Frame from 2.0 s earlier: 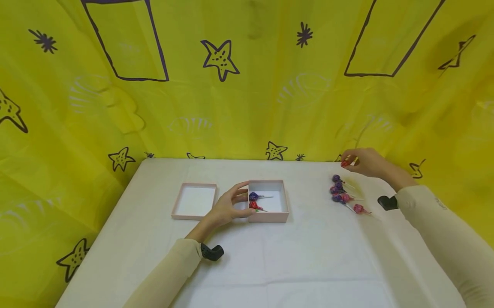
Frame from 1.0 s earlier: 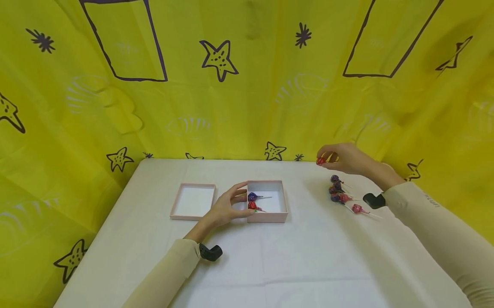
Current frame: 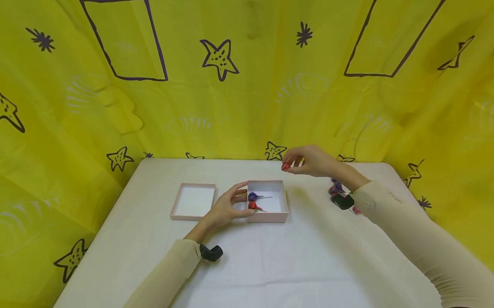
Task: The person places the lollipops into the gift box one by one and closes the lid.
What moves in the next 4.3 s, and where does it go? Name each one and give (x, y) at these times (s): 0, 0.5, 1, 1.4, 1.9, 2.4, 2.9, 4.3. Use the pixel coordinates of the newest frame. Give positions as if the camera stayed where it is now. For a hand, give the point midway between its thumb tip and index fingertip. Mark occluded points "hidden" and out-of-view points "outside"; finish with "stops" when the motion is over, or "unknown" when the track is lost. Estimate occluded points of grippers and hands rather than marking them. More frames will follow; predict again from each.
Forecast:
red lollipop: (287, 167) (269, 178) (260, 192) (256, 200) (254, 204) stops
right hand: (289, 168) (271, 180) (262, 195) (260, 202) (257, 208) (255, 209) (256, 208) (268, 196)

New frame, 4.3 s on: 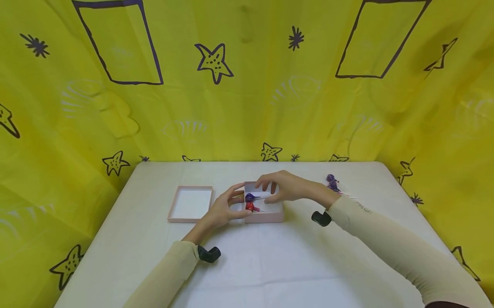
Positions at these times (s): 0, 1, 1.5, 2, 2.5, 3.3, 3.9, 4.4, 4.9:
pink lollipop: (353, 207) (353, 207) (353, 207) (353, 207) (351, 207) (352, 207) (352, 207) (353, 198) (346, 183)
right hand: (264, 197) (308, 188) (336, 198) (352, 205) (356, 209) (355, 209) (356, 209) (356, 201) (350, 185)

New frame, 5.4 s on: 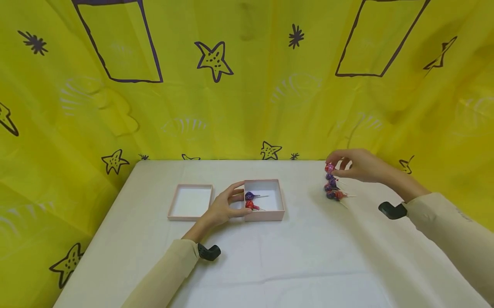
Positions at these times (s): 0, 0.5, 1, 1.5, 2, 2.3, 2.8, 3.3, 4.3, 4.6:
pink lollipop: (330, 168) (308, 166) (284, 171) (267, 179) (256, 187) (253, 192) (251, 196) stops
right hand: (333, 171) (311, 168) (287, 173) (269, 181) (259, 189) (256, 194) (253, 198) stops

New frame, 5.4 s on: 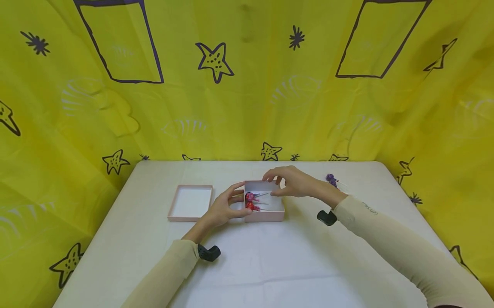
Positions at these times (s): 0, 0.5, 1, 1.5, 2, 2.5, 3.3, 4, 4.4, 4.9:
purple lollipop: (330, 177) (330, 177) (330, 177) (330, 177) (330, 177) (330, 178) (329, 177) (329, 173) (324, 168) (318, 162)
right hand: (271, 188) (295, 180) (317, 172) (324, 171) (330, 173) (332, 177) (332, 177) (332, 174) (327, 170) (322, 164)

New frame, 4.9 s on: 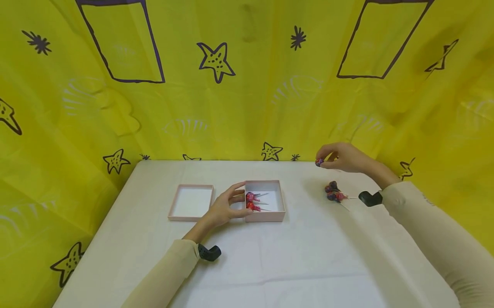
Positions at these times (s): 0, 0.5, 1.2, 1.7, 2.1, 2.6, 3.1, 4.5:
purple lollipop: (320, 163) (312, 162) (291, 168) (272, 175) (262, 185) (257, 198) (258, 202) (258, 205)
right hand: (323, 165) (315, 164) (294, 170) (275, 179) (265, 189) (261, 200) (261, 205) (260, 209)

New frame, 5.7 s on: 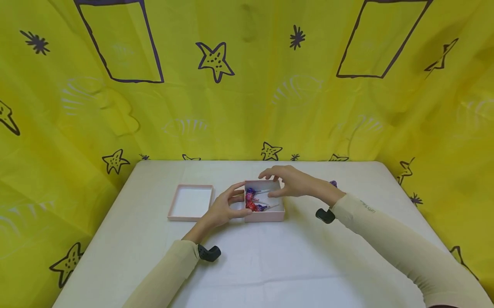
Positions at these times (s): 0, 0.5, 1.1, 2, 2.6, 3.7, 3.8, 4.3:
purple lollipop: (333, 183) (333, 183) (333, 183) (333, 183) (332, 184) (332, 177) (331, 175) (325, 170)
right hand: (268, 188) (288, 180) (317, 177) (336, 182) (336, 184) (335, 179) (335, 178) (328, 172)

